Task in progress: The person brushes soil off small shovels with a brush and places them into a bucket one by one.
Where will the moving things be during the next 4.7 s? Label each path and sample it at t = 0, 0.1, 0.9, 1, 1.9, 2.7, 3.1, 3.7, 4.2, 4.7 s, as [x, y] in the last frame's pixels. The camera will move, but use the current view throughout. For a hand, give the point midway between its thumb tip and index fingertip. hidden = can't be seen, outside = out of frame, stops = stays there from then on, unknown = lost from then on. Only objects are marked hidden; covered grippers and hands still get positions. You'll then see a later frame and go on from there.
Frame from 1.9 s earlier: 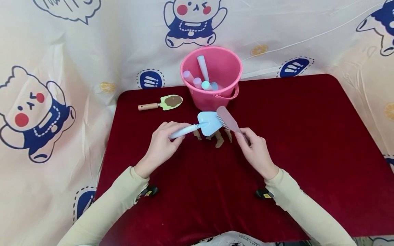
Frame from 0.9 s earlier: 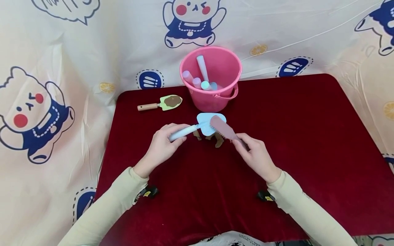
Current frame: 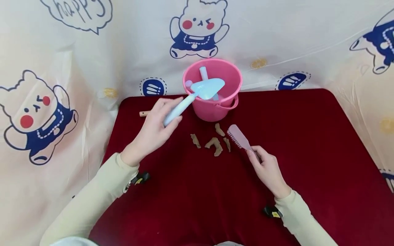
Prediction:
light blue shovel: [195, 96] [198, 90] [201, 76] [203, 76] [199, 84] stops
green shovel with wooden handle: [144, 113] [144, 113] [144, 113] [144, 113] [144, 113] [144, 113] [163, 113] [164, 113] [163, 117] [167, 125]
mauve brush: [244, 143] [244, 144] [243, 151] [243, 152] [239, 151] [233, 152] stops
left hand: [177, 109] [176, 99] [198, 73] [200, 75] [173, 91] [153, 126] [146, 115] [150, 115] [151, 121] [156, 129]
right hand: [243, 153] [241, 153] [241, 160] [241, 161] [237, 160] [231, 161] stops

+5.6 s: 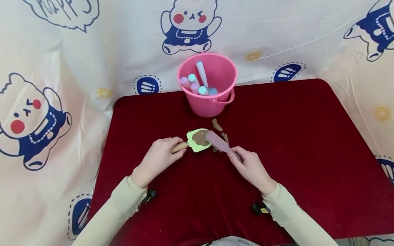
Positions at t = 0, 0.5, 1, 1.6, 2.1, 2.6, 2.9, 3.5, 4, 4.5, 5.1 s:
green shovel with wooden handle: [189, 143] [197, 143] [198, 142] [200, 144] [200, 143] [196, 142] stops

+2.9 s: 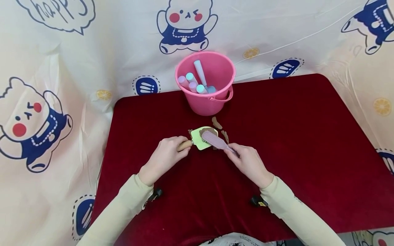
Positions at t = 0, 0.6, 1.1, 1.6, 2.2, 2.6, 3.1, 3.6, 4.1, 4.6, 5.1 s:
green shovel with wooden handle: [193, 141] [193, 140] [192, 141] [192, 141] [192, 141] [194, 141] [191, 142] [190, 141] [190, 144] [181, 147] [182, 150]
mauve brush: [220, 143] [219, 144] [221, 142] [221, 143] [218, 142] [223, 140] [220, 144] [223, 142] [222, 144] [219, 151] [213, 154]
left hand: [184, 146] [183, 145] [183, 146] [182, 146] [183, 146] [185, 146] [182, 147] [182, 146] [181, 149] [170, 152] [170, 154]
right hand: [220, 152] [217, 151] [220, 150] [220, 151] [216, 150] [222, 148] [219, 152] [222, 152] [222, 154] [218, 157] [213, 160]

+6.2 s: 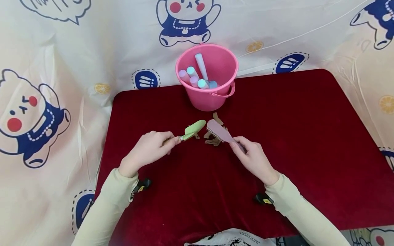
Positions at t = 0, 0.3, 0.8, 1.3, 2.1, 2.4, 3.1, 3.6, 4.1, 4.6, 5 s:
green shovel with wooden handle: [184, 137] [193, 140] [193, 139] [194, 139] [194, 137] [194, 138] [194, 137] [195, 140] [199, 139] [194, 137] [190, 114]
mauve brush: [227, 136] [218, 139] [216, 137] [217, 137] [216, 139] [225, 131] [228, 129] [228, 131] [219, 134] [236, 127] [242, 133]
left hand: [171, 146] [176, 145] [181, 150] [184, 149] [184, 147] [183, 148] [182, 148] [183, 149] [186, 150] [184, 146] [178, 123]
right hand: [225, 145] [217, 148] [216, 147] [217, 146] [215, 146] [222, 141] [225, 139] [225, 139] [218, 142] [234, 136] [240, 141]

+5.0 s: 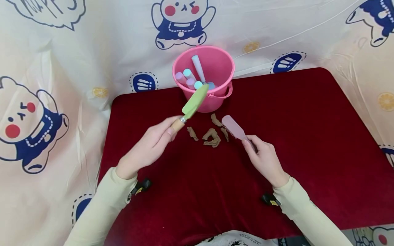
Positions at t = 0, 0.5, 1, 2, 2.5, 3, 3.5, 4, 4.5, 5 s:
green shovel with wooden handle: [186, 116] [193, 69] [201, 80] [214, 86] [210, 85] [201, 79] stops
mauve brush: [239, 133] [242, 140] [239, 144] [236, 145] [234, 146] [233, 145] [230, 146] [247, 131] [254, 126] [252, 127]
left hand: [174, 125] [178, 77] [191, 65] [209, 77] [208, 75] [191, 99] [173, 127] [162, 137] [162, 141] [162, 142]
right hand: [238, 142] [241, 148] [238, 153] [235, 154] [232, 155] [231, 155] [230, 155] [246, 143] [251, 135] [250, 138]

